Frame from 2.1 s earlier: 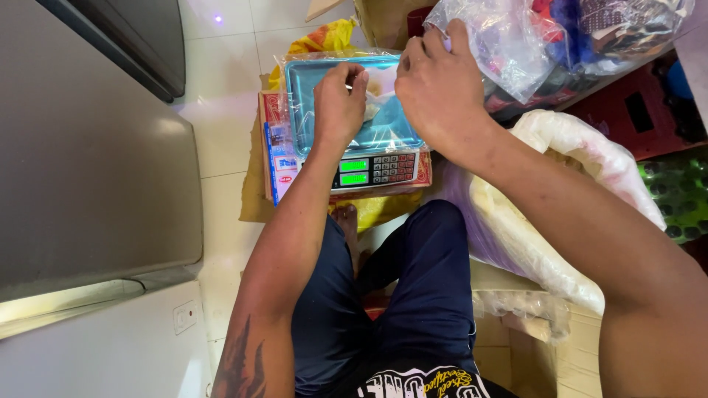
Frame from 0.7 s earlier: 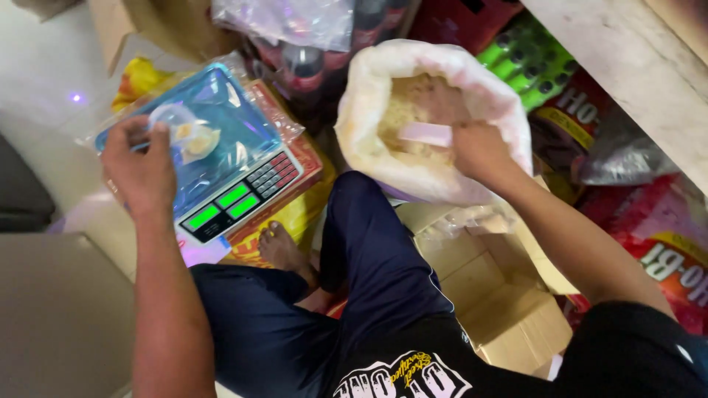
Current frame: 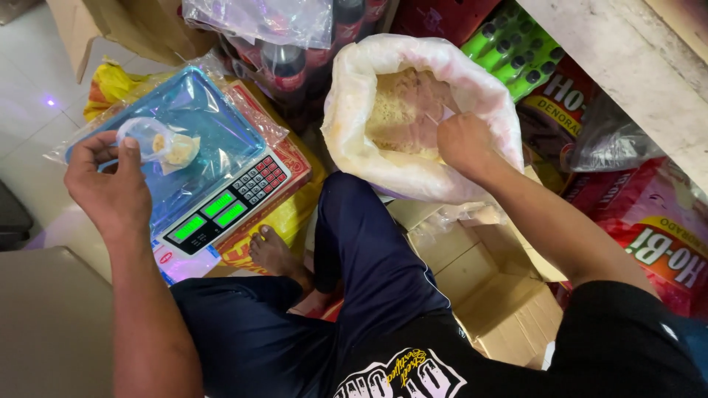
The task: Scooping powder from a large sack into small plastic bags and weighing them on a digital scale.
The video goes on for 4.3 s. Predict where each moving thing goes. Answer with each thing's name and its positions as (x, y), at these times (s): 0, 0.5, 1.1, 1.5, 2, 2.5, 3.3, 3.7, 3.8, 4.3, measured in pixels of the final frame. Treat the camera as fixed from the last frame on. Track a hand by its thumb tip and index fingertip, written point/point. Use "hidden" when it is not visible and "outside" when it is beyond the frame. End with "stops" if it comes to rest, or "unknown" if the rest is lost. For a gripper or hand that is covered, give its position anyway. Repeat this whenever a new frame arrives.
white plastic scoop: (440, 115) (440, 116) (421, 120) (420, 121) (412, 114) (386, 129) (384, 121) (380, 118) (379, 116) (396, 113)
left hand: (130, 144)/(118, 140) (129, 145)/(117, 141) (127, 144)/(117, 141) (128, 145)/(119, 141) (128, 146)/(119, 142) (127, 148)/(117, 143) (115, 146)/(108, 140) stops
right hand: (448, 132)/(455, 138) (458, 139)/(464, 134) (446, 141)/(448, 115) (446, 138)/(441, 118) (448, 136)/(444, 117) (408, 139)/(405, 132) (399, 132)/(397, 117) (382, 128)/(381, 116) (380, 125)/(378, 113) (408, 134)/(406, 113)

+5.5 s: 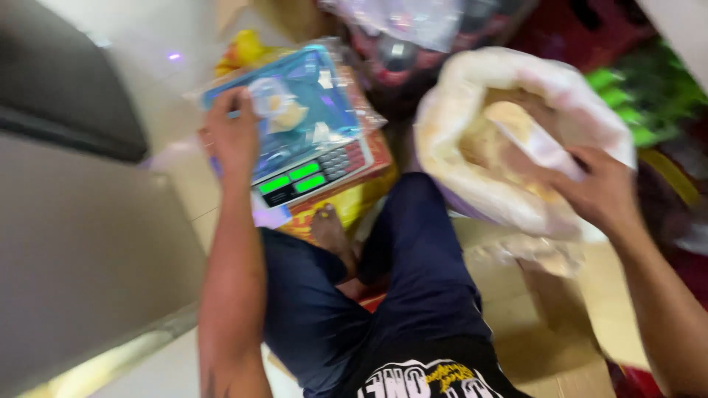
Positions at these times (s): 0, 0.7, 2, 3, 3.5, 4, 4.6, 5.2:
white plastic scoop: (535, 140) (487, 115) (274, 85) (247, 86) (232, 79) (240, 77) (250, 66) (253, 73)
small clear plastic bag of powder: (278, 106) (272, 102) (264, 111) (265, 106) (265, 103) (264, 104) (265, 87) (261, 102)
left hand: (248, 95)/(250, 91) (253, 93)/(251, 88) (253, 91)/(249, 89) (245, 84)/(239, 78) (244, 88)/(231, 72) (242, 84)/(230, 66) (249, 67)/(235, 42) (239, 79)/(224, 58)
right hand: (551, 178)/(568, 155) (512, 150)/(519, 114) (306, 65)/(309, 52) (268, 72)/(271, 70) (253, 61)/(257, 46) (262, 56)/(257, 34) (276, 45)/(271, 28) (282, 54)/(284, 38)

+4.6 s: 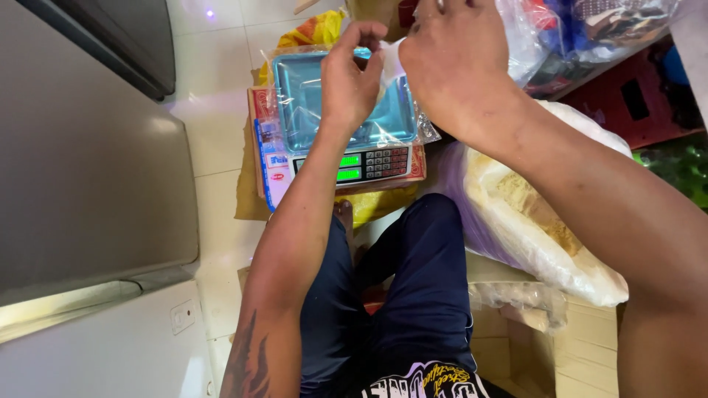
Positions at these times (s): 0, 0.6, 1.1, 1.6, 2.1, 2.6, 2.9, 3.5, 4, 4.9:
white plastic scoop: (393, 57) (382, 64) (385, 61) (484, 97) (566, 203) (578, 197) (572, 185) (581, 202) (560, 161) (533, 175)
small clear plastic bag of powder: (384, 80) (363, 91) (365, 96) (370, 84) (370, 88) (378, 87) (379, 87) (382, 86) (378, 87) (373, 92)
left hand: (377, 57)/(381, 31) (353, 63)/(351, 40) (363, 65)/(348, 56) (366, 63)/(349, 55) (352, 75)/(348, 55) (356, 72)/(351, 56) (358, 72)/(353, 55) (359, 72)/(356, 57) (356, 74)/(353, 59) (353, 74)/(351, 60)
right hand: (428, 48)/(429, 32) (419, 57)/(426, 45) (426, 57)/(432, 43) (531, 133)/(531, 94) (575, 229)/(597, 225) (579, 228)/(586, 232) (571, 217)/(579, 220) (592, 229)/(596, 231) (570, 186)/(577, 180) (552, 197)/(557, 183)

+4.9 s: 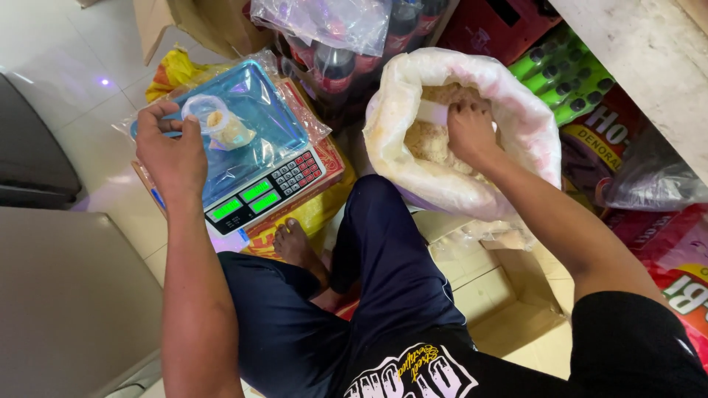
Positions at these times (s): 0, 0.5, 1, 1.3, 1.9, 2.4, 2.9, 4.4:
white plastic scoop: (434, 113) (427, 119) (426, 127) (423, 128) (429, 121) (446, 122) (459, 131) (358, 100)
right hand: (459, 126)/(457, 110) (457, 137)/(446, 111) (440, 142)/(435, 123) (426, 140)/(423, 121) (424, 134)/(424, 117) (460, 144)/(458, 124) (477, 158)/(482, 138) (399, 123)/(389, 89)

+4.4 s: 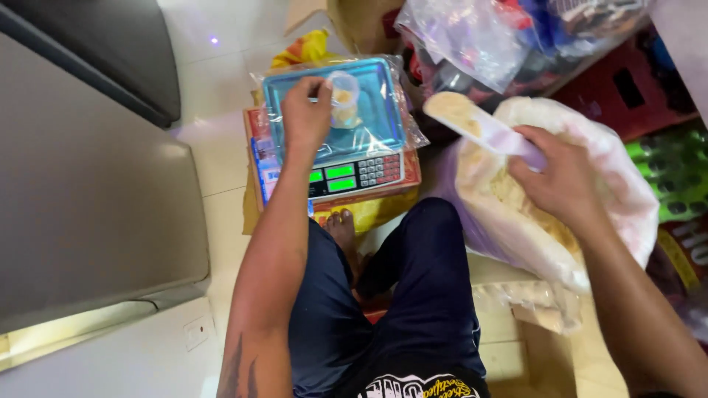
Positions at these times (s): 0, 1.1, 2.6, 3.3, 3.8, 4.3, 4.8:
white plastic scoop: (485, 129) (365, 92) (336, 83) (335, 79) (337, 74) (348, 74) (376, 77)
left hand: (327, 88)/(325, 85) (332, 84)/(329, 81) (328, 82)/(320, 61) (323, 84)/(316, 61) (327, 80)/(313, 64) (318, 80)/(311, 66) (320, 67)/(310, 68)
right hand: (516, 163)/(519, 131) (400, 102)/(406, 84) (365, 71)/(373, 74) (371, 72)/(378, 71) (377, 65)/(383, 58) (386, 64)/(391, 56) (424, 86)/(426, 68)

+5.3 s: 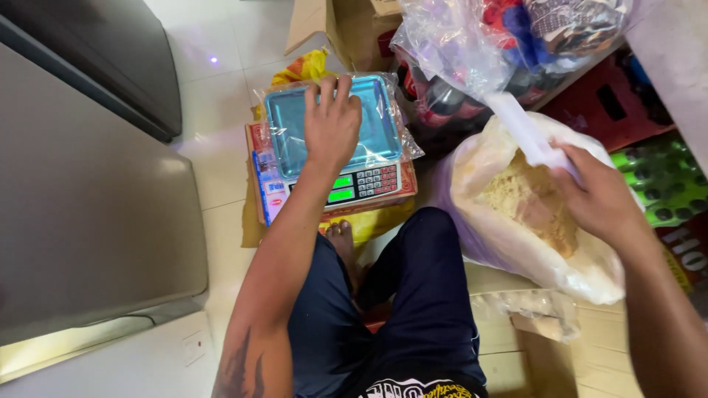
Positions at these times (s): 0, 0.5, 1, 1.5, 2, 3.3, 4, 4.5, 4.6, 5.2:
white plastic scoop: (529, 135) (551, 201) (525, 210) (508, 198) (512, 184) (534, 201) (523, 205) (518, 193) (526, 196) (549, 214)
left hand: (352, 105)/(347, 108) (348, 106)/(343, 93) (364, 112)/(353, 99) (333, 88)/(323, 80) (320, 88)/(315, 81) (336, 102)/(326, 92) (336, 97)/(319, 86) (334, 88)/(318, 88) (332, 85)/(319, 89) (329, 86)/(324, 93)
right hand: (557, 177)/(559, 148) (579, 236)/(579, 218) (550, 244)/(551, 243) (525, 217)/(522, 207) (512, 195)/(515, 179) (546, 227)/(547, 211) (535, 226)/(541, 217) (523, 210)/(529, 192) (533, 218)/(537, 199) (567, 249)/(573, 228)

